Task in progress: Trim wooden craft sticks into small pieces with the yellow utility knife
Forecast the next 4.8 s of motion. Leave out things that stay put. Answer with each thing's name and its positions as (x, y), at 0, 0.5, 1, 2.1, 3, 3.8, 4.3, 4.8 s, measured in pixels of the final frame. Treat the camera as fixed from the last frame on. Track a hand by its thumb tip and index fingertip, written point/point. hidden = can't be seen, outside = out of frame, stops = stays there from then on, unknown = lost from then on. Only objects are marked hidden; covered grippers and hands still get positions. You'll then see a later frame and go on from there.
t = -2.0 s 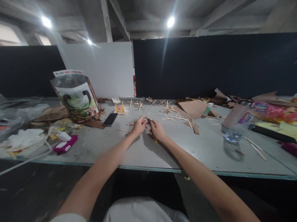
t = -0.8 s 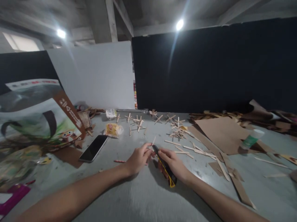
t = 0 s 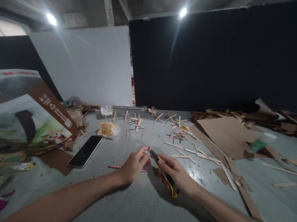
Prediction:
yellow and black utility knife: (164, 173) (158, 164) hidden (157, 161) (158, 160) (159, 159) (159, 156) (160, 156)
wooden craft stick: (150, 148) (143, 142) (141, 141) (140, 145) (140, 142) stops
left hand: (151, 155)/(152, 153) (147, 148)/(145, 147) (145, 147)/(144, 145) (142, 142)/(142, 156) (142, 143)/(141, 153) stops
right hand: (156, 159)/(153, 165) (155, 174)/(152, 153) unknown

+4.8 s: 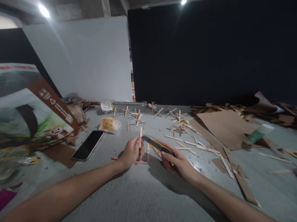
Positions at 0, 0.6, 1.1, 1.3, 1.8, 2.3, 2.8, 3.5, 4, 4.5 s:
yellow and black utility knife: (160, 147) (162, 144) (163, 142) (164, 141) (163, 144) (170, 139) (169, 144) (165, 148) (167, 140) (153, 149)
wooden craft stick: (141, 134) (140, 135) (142, 133) (142, 132) (142, 139) (149, 150) (150, 159) (149, 157) (149, 157) (140, 139)
left hand: (142, 135)/(142, 146) (142, 135)/(142, 144) (145, 139)/(143, 140) (146, 138)/(142, 142) (143, 137)/(142, 145) (146, 147)/(144, 154) (144, 154)/(145, 158) (144, 154)/(144, 158) (143, 153)/(144, 156) (138, 142)/(137, 145)
right hand: (161, 151)/(154, 142) (164, 148)/(159, 139) (164, 145)/(160, 137) (165, 146)/(161, 137) (165, 147)/(161, 140) (171, 139)/(167, 140) (167, 142)/(167, 143) (166, 143)/(168, 151) (174, 137)/(167, 137) (159, 157)/(151, 145)

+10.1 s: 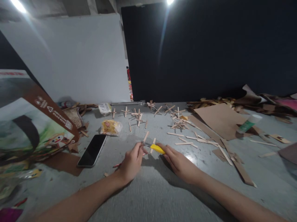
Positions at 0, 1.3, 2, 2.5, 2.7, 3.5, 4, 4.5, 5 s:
yellow and black utility knife: (158, 149) (158, 149) (158, 149) (158, 148) (158, 148) (163, 141) (165, 147) (165, 144) (165, 144)
wooden craft stick: (145, 139) (145, 138) (146, 138) (146, 138) (146, 138) (145, 138) (146, 138) (144, 147) (137, 135)
left hand: (141, 148)/(145, 149) (142, 149)/(147, 148) (143, 145)/(146, 153) (144, 146)/(146, 151) (144, 146)/(146, 152) (144, 145)/(146, 149) (143, 145)/(146, 147) (146, 149)/(150, 152) (138, 143)/(137, 142)
right hand: (164, 155)/(155, 146) (164, 156)/(154, 145) (164, 155)/(156, 144) (164, 155)/(156, 144) (164, 155)/(156, 143) (170, 150)/(163, 139) (168, 153)/(163, 145) (168, 150)/(164, 147) (168, 150)/(164, 149)

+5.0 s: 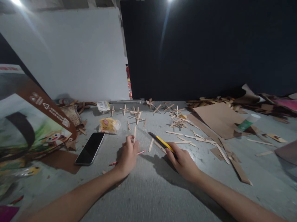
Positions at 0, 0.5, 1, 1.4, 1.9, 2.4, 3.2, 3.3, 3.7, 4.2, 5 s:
yellow and black utility knife: (163, 143) (162, 144) (161, 144) (161, 144) (160, 144) (160, 146) (160, 146) (157, 150) stops
wooden craft stick: (135, 134) (135, 135) (136, 136) (136, 135) (140, 136) stops
left hand: (136, 142)/(135, 141) (136, 140)/(137, 137) (137, 140)/(135, 143) (137, 139)/(137, 138) (140, 140)/(138, 142) (141, 140)/(140, 140) (142, 142)/(139, 141) (142, 141)/(139, 141) (141, 142)/(140, 141) (141, 142)/(140, 140) (143, 144)/(143, 136)
right hand: (166, 149)/(162, 147) (165, 149)/(162, 148) (164, 150)/(161, 148) (165, 150)/(161, 149) (164, 150)/(161, 149) (164, 152)/(160, 149) (163, 145)/(157, 149) (161, 149)/(154, 149) (162, 151)/(154, 150) (160, 151)/(154, 150) (158, 153)/(149, 149)

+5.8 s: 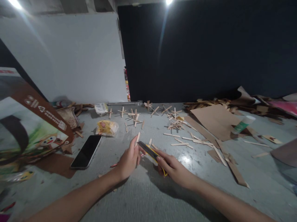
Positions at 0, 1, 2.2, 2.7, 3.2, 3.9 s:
left hand: (139, 145)/(139, 137) (140, 146)/(141, 137) (141, 151)/(142, 135) (143, 153)/(143, 136) (140, 147)/(142, 136) (137, 145)/(141, 143)

